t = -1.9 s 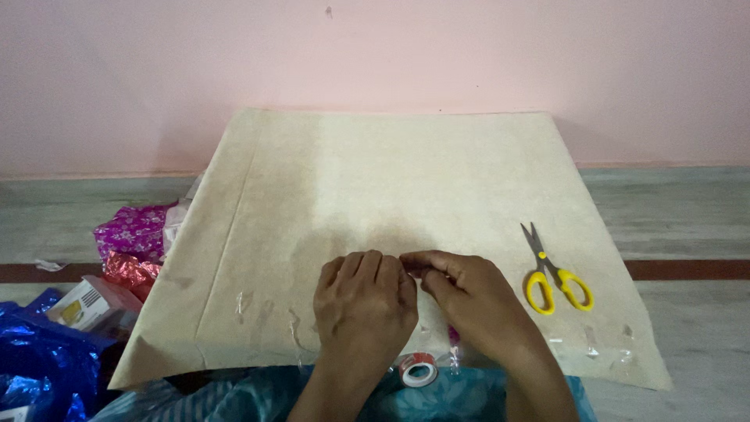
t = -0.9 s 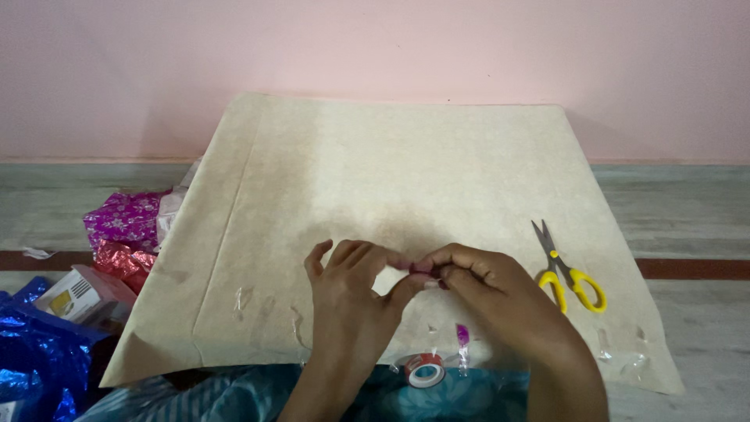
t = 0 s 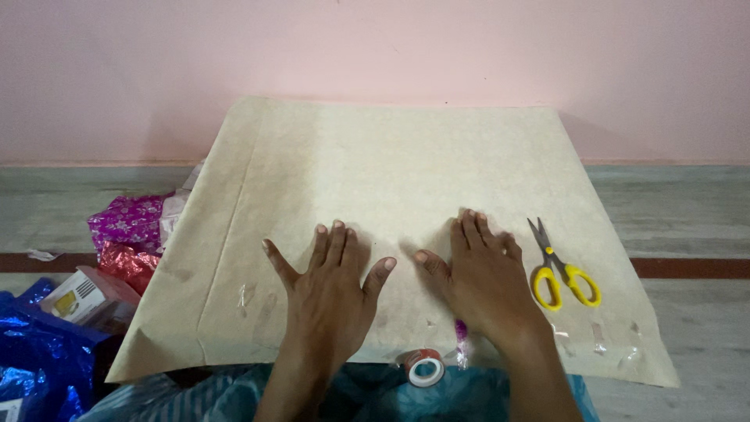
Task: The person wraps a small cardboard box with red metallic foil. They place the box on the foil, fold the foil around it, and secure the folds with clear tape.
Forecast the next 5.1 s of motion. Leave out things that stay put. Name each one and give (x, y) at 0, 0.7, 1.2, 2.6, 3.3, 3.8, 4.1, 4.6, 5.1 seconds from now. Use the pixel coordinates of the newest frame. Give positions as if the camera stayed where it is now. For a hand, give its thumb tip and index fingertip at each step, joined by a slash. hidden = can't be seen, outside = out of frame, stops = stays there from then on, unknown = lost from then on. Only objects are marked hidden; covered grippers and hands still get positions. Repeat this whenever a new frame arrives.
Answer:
blue metallic foil sheet: (47, 356) (47, 356) (47, 356) (47, 356) (63, 387) (44, 387) (50, 387) (21, 402) (30, 408)
left hand: (385, 260)/(350, 233) (331, 259)/(306, 229) (169, 240)/(185, 243) outside outside outside outside outside outside
right hand: (419, 252)/(462, 217) (424, 258)/(458, 216) (441, 247)/(465, 220) (24, 375)/(10, 328) outside outside (63, 404)/(29, 382) (64, 396)/(28, 410) (84, 384)/(31, 389)

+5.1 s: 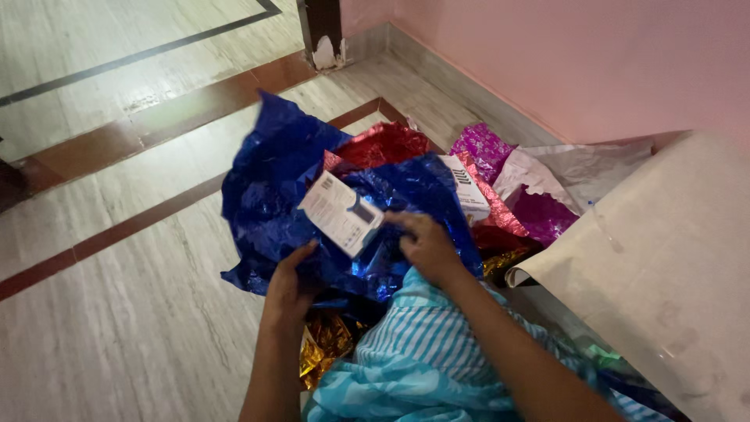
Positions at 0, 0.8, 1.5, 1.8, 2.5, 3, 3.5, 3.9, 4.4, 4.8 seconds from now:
red metallic foil sheet: (387, 147) (387, 147) (387, 147) (387, 147) (387, 147) (426, 178) (447, 202) (564, 71) outside outside
brown cardboard box: hidden hidden (383, 232) (397, 229) (438, 217) (736, 108) outside outside outside outside
blue metallic foil sheet: (334, 211) (295, 226) (282, 226) (299, 218) (292, 239) (310, 287) stops
small white and blue box: (341, 213) (295, 231) (295, 231) (295, 231) (295, 231) (295, 231) (295, 231) (295, 231) hidden hidden
left hand: (320, 246)/(325, 237) (250, 260)/(256, 251) (254, 277)/(304, 246) (281, 269)/(324, 243) (335, 348)/(336, 317) (397, 184)/(374, 122) (406, 177)/(409, 166) (461, 11)/(435, 1) outside outside
right hand: (405, 240)/(383, 216) (400, 252)/(408, 238) (371, 257)/(367, 225) (375, 256)/(388, 220) (405, 217)/(422, 196) outside outside outside unknown

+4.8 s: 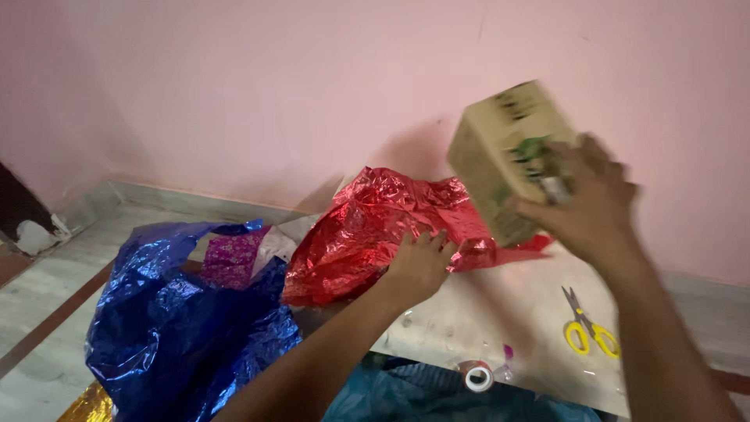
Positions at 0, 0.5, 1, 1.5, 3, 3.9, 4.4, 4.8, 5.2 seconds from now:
red metallic foil sheet: (387, 229) (380, 249) (380, 249) (380, 249) (380, 249) (403, 250) (419, 246) (419, 226) (464, 172)
brown cardboard box: (516, 162) (448, 209) (444, 213) (442, 215) (460, 215) (506, 187) (631, 204) (672, 222) (559, 235)
blue metallic foil sheet: (182, 322) (155, 304) (101, 353) (142, 335) hidden hidden hidden hidden hidden
left hand: (446, 271)/(452, 240) (286, 364)/(266, 255) (206, 379)/(202, 333) (209, 396)/(200, 350) (239, 372)/(218, 336) (316, 250)/(301, 242) (429, 331)/(416, 284) (424, 252)/(411, 257) (413, 172)/(395, 180)
right hand: (513, 211)/(549, 144) (469, 232)/(482, 188) (473, 236)/(486, 191) (470, 240)/(480, 195) (468, 245)/(479, 199) (510, 219)/(548, 183) (629, 230)/(690, 211) (656, 245)/(737, 232) (527, 256)/(571, 234)

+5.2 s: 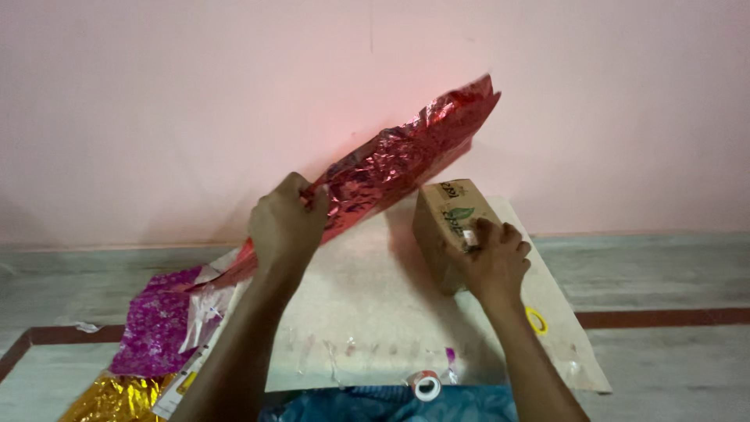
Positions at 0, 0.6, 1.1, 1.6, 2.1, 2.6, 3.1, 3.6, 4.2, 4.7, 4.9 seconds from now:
red metallic foil sheet: (369, 182) (367, 220) (351, 208) (358, 226) (359, 228) (272, 244) (257, 240) (313, 249) (323, 273) (341, 238) (338, 237)
brown cardboard box: (457, 232) (474, 246) (474, 246) (474, 246) (474, 246) (474, 246) (456, 228) (605, 151) (360, 236) (319, 209) (323, 208)
left hand: (322, 188)/(306, 198) (340, 196)/(348, 202) (161, 225)/(158, 237) (182, 255)/(162, 259) (244, 225)/(222, 215) (423, 190)/(383, 151) (350, 175)/(334, 136) (464, 182)/(462, 184) (298, 220)/(299, 202) (278, 365)/(282, 295) (229, 361)/(240, 302)
right hand: (446, 249)/(482, 221) (396, 183)/(403, 174) (515, 194)/(523, 198) (517, 200)/(519, 207) (513, 179)/(508, 172) (459, 149)/(404, 153) (440, 238)/(479, 187) (627, 202)/(706, 167) (398, 278)/(420, 228) (337, 221)/(357, 190) (342, 214)/(364, 186)

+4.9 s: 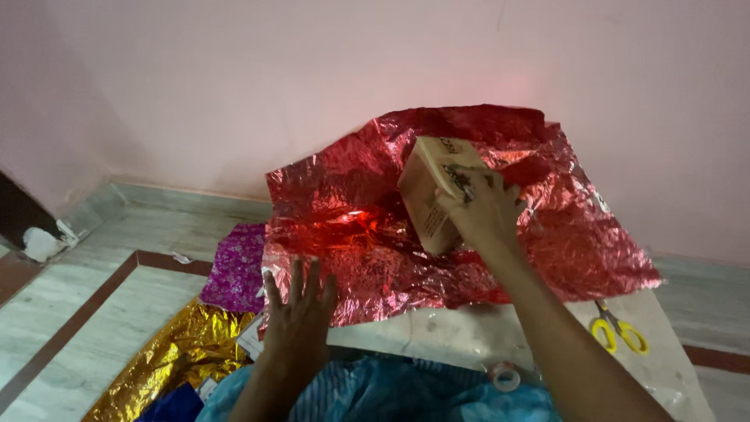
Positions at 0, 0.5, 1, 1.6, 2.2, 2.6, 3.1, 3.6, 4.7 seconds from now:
red metallic foil sheet: (428, 223) (418, 230) (425, 247) (409, 255) (447, 238) (453, 219) (461, 225) (454, 221) (466, 240)
brown cardboard box: (444, 192) (433, 190) (422, 217) (457, 207) (457, 207) hidden hidden hidden hidden
left hand: (314, 326)/(329, 272) (360, 317)/(360, 304) (503, 380)/(493, 357) (254, 245)/(213, 188) (297, 276)/(300, 266) (334, 208)/(335, 220) (352, 221)/(334, 197) (463, 240)/(439, 197) (500, 307)/(468, 214)
right hand: (438, 200)/(463, 173) (439, 205)/(449, 165) (448, 218)/(446, 180) (551, 337)/(521, 320) (647, 296)/(637, 285) (634, 224)/(636, 215) (472, 252)/(462, 225) (500, 207)/(494, 194) (448, 176)/(445, 153)

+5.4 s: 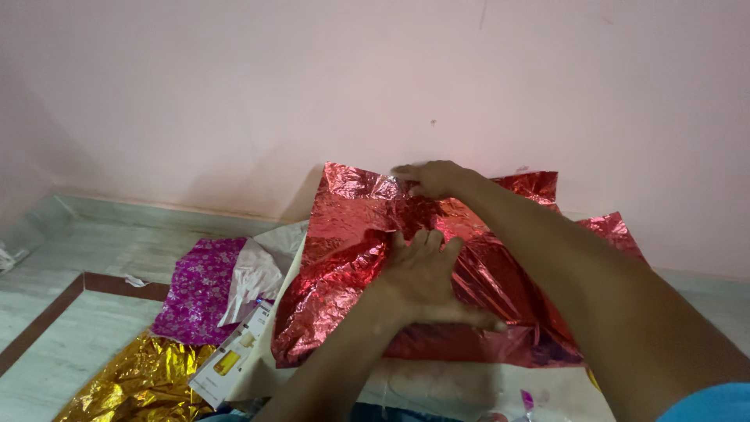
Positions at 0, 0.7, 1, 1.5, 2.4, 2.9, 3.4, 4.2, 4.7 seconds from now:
red metallic foil sheet: (439, 258) (444, 241) (463, 263) (481, 284) (477, 267) (478, 279) (480, 291) (483, 292) (474, 285)
left hand: (496, 336)/(451, 245) (484, 327)/(448, 238) (499, 313)/(476, 206) (466, 285)/(459, 255) (384, 231)/(386, 218) (397, 289)/(384, 213) (421, 300)/(448, 275) (420, 296)/(449, 271) (430, 300)/(447, 269)
right hand: (411, 194)/(391, 170) (432, 143)/(425, 142) (479, 205)/(460, 190) (459, 266)/(453, 220) (472, 297)/(469, 271) (471, 296)/(464, 269) (650, 343)/(642, 270) (728, 307)/(721, 264) (645, 270)/(630, 255)

